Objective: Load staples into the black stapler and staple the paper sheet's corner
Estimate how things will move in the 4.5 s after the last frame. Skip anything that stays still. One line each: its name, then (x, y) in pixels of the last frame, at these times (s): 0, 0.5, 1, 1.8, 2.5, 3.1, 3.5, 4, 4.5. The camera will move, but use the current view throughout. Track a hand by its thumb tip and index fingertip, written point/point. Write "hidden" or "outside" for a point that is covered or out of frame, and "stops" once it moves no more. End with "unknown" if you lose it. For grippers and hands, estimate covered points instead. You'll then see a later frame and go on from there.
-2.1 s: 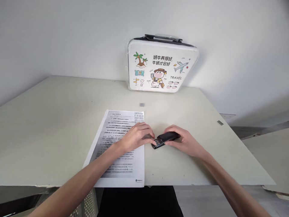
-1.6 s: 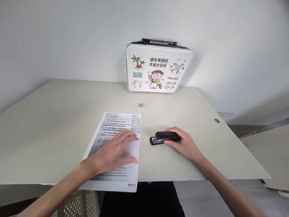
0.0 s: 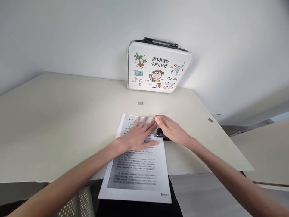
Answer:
black stapler with orange button: (163, 133) (158, 134) (157, 134) (158, 133) (180, 128) (199, 125) (207, 129) (161, 119) (151, 120)
printed paper sheet: (138, 154) (141, 156) (141, 157) (140, 157) (148, 156) (177, 134) (191, 119) (190, 122) (190, 122)
left hand: (159, 144)/(160, 123) (161, 144)/(160, 124) (161, 143)/(159, 126) (160, 144)/(157, 123) (124, 150)/(129, 130) (165, 140)/(166, 124) (183, 121)/(182, 113) (139, 104)/(137, 110) (131, 103)/(131, 108)
right hand: (157, 118)/(154, 123) (153, 121)/(150, 123) (152, 124)/(149, 124) (156, 122)/(150, 120) (180, 130)/(182, 126) (199, 128)/(201, 123) (206, 131)/(207, 126) (160, 122)/(160, 118) (162, 111)/(158, 115)

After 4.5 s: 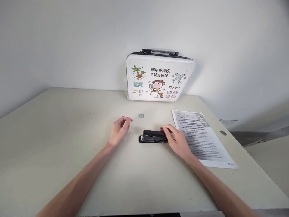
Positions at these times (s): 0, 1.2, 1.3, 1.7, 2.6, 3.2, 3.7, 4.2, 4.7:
black stapler with orange button: (154, 137) (154, 138) (154, 139) (159, 134) (154, 130) (133, 116) stops
short silver staple strip: hidden (137, 129) (137, 133) (133, 131) (123, 127) (148, 132) (170, 137) (225, 134) (225, 136)
left hand: (131, 118)/(132, 124) (132, 123)/(144, 127) (133, 124)/(144, 127) (132, 124)/(137, 124) (127, 120)/(126, 126) (126, 121)/(134, 124) (141, 124)/(152, 133) (145, 124)/(152, 132) (142, 128)/(140, 124)
right hand: (165, 128)/(161, 131) (165, 141)/(156, 145) (163, 141)/(155, 146) (171, 137)/(162, 138) (153, 133)/(158, 131) (133, 134)/(130, 125) (170, 141)/(169, 134) (223, 137)/(226, 131) (208, 156)/(204, 143)

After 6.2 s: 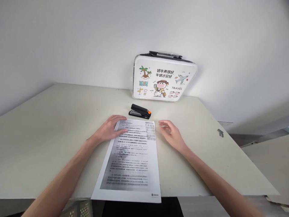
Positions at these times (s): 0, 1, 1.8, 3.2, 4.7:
black stapler with orange button: (140, 112) (172, 125) (177, 132) stops
printed paper sheet: (131, 156) (135, 147) stops
short silver staple strip: (144, 112) (144, 112) (144, 112) (144, 112) (141, 120)
left hand: (128, 130)/(127, 121) (127, 127)/(125, 120) (152, 142)/(155, 135) (159, 134)/(158, 132) (141, 115)/(142, 121)
right hand: (160, 127)/(159, 124) (180, 128)/(179, 127) (187, 132)/(182, 132) (182, 134)/(181, 132) (181, 135)/(181, 132)

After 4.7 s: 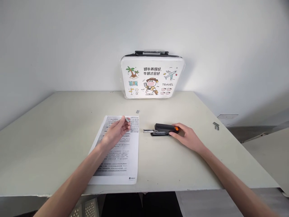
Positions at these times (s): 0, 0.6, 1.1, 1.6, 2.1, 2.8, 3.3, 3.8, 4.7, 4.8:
black stapler with orange button: (164, 130) (165, 130) (165, 129) (166, 129) (165, 134) (164, 135) (164, 139) (169, 140) (162, 140) (162, 141)
printed paper sheet: (117, 148) (117, 148) (117, 148) (117, 148) (117, 148) (116, 149) (120, 167) (125, 170) (134, 171) (134, 171)
short silver staple strip: (128, 120) (141, 123) (146, 129) (149, 130) hidden hidden hidden hidden hidden hidden
left hand: (127, 116)/(130, 121) (142, 123)/(143, 122) (149, 129)/(149, 130) (150, 131)/(150, 131) (156, 140)/(155, 134) (120, 192)/(126, 155) (116, 202)/(144, 182) outside/(151, 174) (156, 150)/(152, 129) (157, 151)/(153, 130)
right hand: (171, 132)/(171, 129) (171, 132)/(171, 129) (171, 132)/(172, 129) (171, 132)/(172, 129) (171, 135)/(170, 132) (169, 137)/(169, 134) (170, 142)/(170, 139) (174, 142)/(173, 138) (155, 125)/(153, 129) (155, 125)/(151, 128)

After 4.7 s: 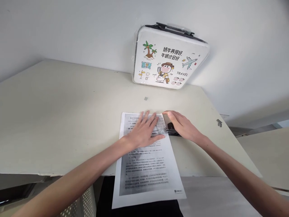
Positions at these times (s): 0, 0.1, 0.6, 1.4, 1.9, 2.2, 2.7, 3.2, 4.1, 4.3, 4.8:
black stapler with orange button: (173, 129) (173, 129) (173, 129) (169, 128) (168, 128) (167, 128) (166, 129) (174, 128) (181, 120) (183, 119) (201, 119)
printed paper sheet: (146, 156) (146, 156) (145, 156) (151, 159) (151, 158) (150, 158) (150, 157) (151, 157) (141, 155) (148, 151) (189, 128)
left hand: (166, 138)/(160, 117) (167, 139)/(162, 118) (165, 136)/(157, 116) (171, 139)/(164, 118) (171, 138)/(164, 118) (171, 138)/(163, 119) (171, 139)/(164, 119) (170, 138)/(163, 119) (123, 156)/(129, 131) (127, 160)/(133, 132) (179, 136)/(174, 115)
right hand: (169, 113)/(162, 117) (169, 113)/(161, 116) (168, 112)/(160, 114) (165, 114)/(160, 119) (164, 114)/(159, 118) (164, 114)/(158, 118) (163, 117)/(157, 116) (159, 118)/(155, 114) (182, 121)/(182, 118) (184, 120)/(183, 117) (203, 121)/(202, 116)

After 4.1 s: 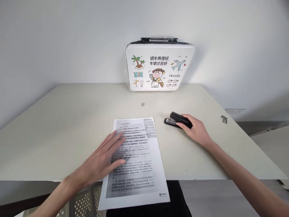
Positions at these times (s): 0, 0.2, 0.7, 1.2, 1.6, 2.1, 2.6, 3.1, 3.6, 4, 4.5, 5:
black stapler with orange button: (178, 121) (180, 120) (195, 119) (182, 127) (149, 119) (149, 122) (149, 122) (150, 122) (149, 122) (157, 114) (157, 114) (136, 109)
printed paper sheet: (134, 159) (140, 156) (184, 129) (193, 124) stops
left hand: (122, 161)/(126, 138) (127, 165)/(129, 138) (176, 138)/(171, 117) (159, 116)/(160, 111) (138, 108)/(139, 113) (136, 109)/(137, 113) (134, 109)/(136, 113) (129, 103)/(134, 109) (132, 112)/(140, 112) (131, 110)/(135, 108) (140, 116)/(143, 113) (131, 111)/(132, 113)
right hand: (178, 123)/(179, 119) (180, 122)/(181, 118) (196, 121)/(196, 116) (182, 129)/(181, 124) (148, 121)/(148, 117) (151, 126)/(151, 118) (160, 115)/(153, 114) (153, 125)/(153, 121) (157, 125)/(150, 129) (162, 118)/(162, 115) (157, 118)/(161, 114) (136, 110)/(139, 107)

